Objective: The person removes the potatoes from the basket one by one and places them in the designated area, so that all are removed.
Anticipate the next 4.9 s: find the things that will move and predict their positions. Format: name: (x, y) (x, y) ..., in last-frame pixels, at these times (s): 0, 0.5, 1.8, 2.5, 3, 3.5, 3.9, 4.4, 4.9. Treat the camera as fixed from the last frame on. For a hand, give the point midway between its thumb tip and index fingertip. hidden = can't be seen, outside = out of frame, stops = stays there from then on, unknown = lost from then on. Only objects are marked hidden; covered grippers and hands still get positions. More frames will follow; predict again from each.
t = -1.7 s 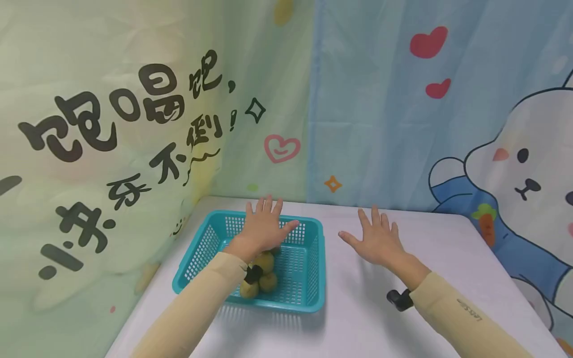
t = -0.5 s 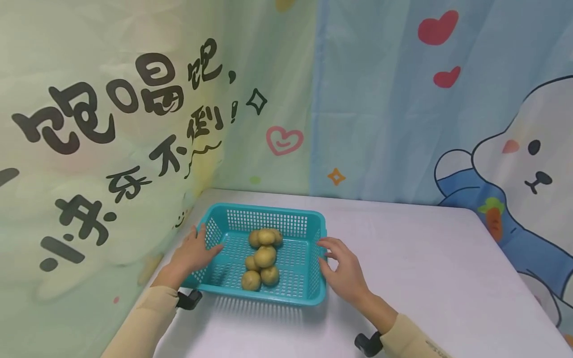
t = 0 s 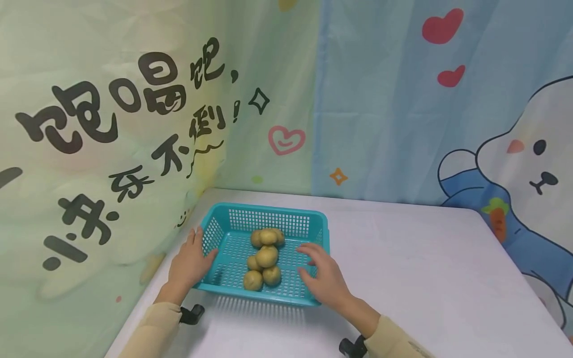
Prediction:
yellow potato: (267, 257) (267, 257) (265, 258) (289, 255) (313, 256) (330, 260) (349, 267) (357, 272) (352, 263)
right hand: (303, 256) (284, 256) (268, 256) (290, 250) (314, 254) (330, 257) (349, 262) (359, 265) (353, 258)

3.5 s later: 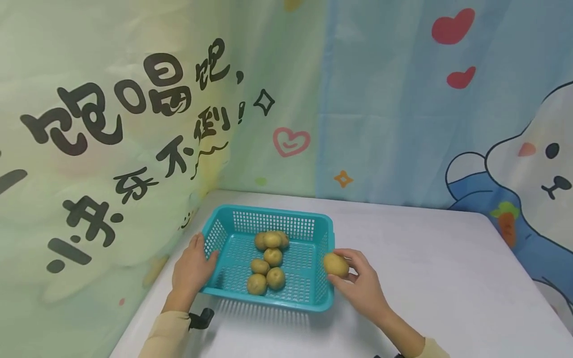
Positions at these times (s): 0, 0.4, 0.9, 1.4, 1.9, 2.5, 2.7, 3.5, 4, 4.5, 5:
yellow potato: (336, 265) (354, 271) (363, 277) (358, 267) (352, 258) stops
right hand: (336, 261) (355, 266) (364, 269) (358, 261) (355, 253) (359, 253) (363, 257) (343, 247) (312, 252) (303, 228) (294, 223)

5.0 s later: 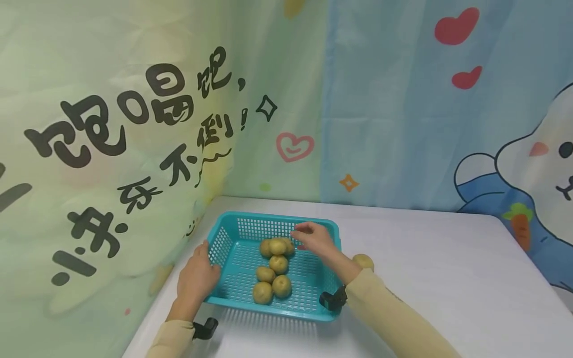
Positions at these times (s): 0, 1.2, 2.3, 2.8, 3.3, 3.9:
oval yellow potato: (278, 247) (278, 246) (297, 232) (319, 231) (333, 241) (355, 251)
right hand: (299, 229) (280, 243) (298, 230) (320, 227) (334, 237) (356, 245)

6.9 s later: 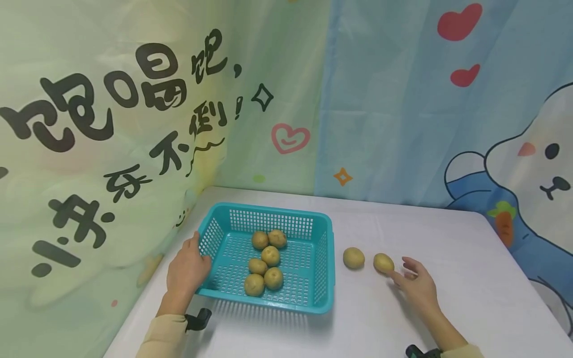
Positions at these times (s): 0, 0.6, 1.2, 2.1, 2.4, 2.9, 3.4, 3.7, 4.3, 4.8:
yellow potato: (273, 278) (273, 278) (273, 278) (274, 279) (273, 286) (276, 287) (294, 272) (317, 265) (359, 275) (390, 296)
right hand: (400, 262) (361, 249) (290, 263) (275, 276) (275, 285) (277, 285) (294, 271) (318, 264) (360, 272) (390, 289)

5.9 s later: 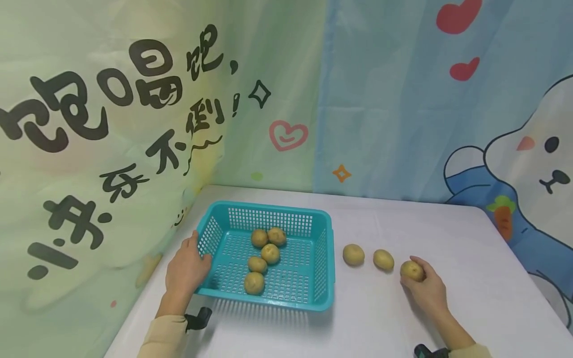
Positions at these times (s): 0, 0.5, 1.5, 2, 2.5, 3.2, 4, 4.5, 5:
right hand: (412, 265) (413, 262) (425, 263) (390, 259) (327, 270) (277, 281) (260, 276) (262, 284) (267, 286)

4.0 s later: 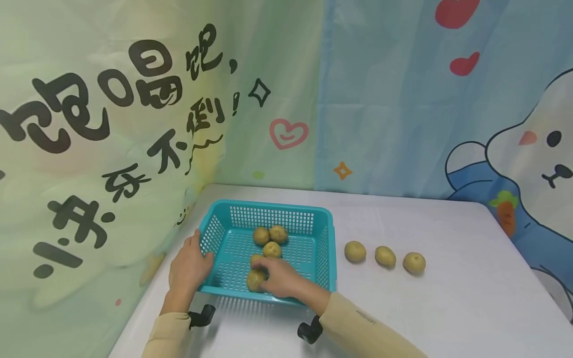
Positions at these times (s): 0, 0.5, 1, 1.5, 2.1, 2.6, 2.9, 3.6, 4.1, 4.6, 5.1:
yellow potato: (256, 279) (260, 285) (264, 286) (266, 286) (270, 284) (269, 271) (274, 268) (310, 266) (341, 269) (361, 282) (356, 282)
right hand: (262, 274) (264, 282) (269, 284) (269, 282) (271, 284) (273, 272) (278, 268) (309, 262) (341, 265) (361, 277) (358, 274)

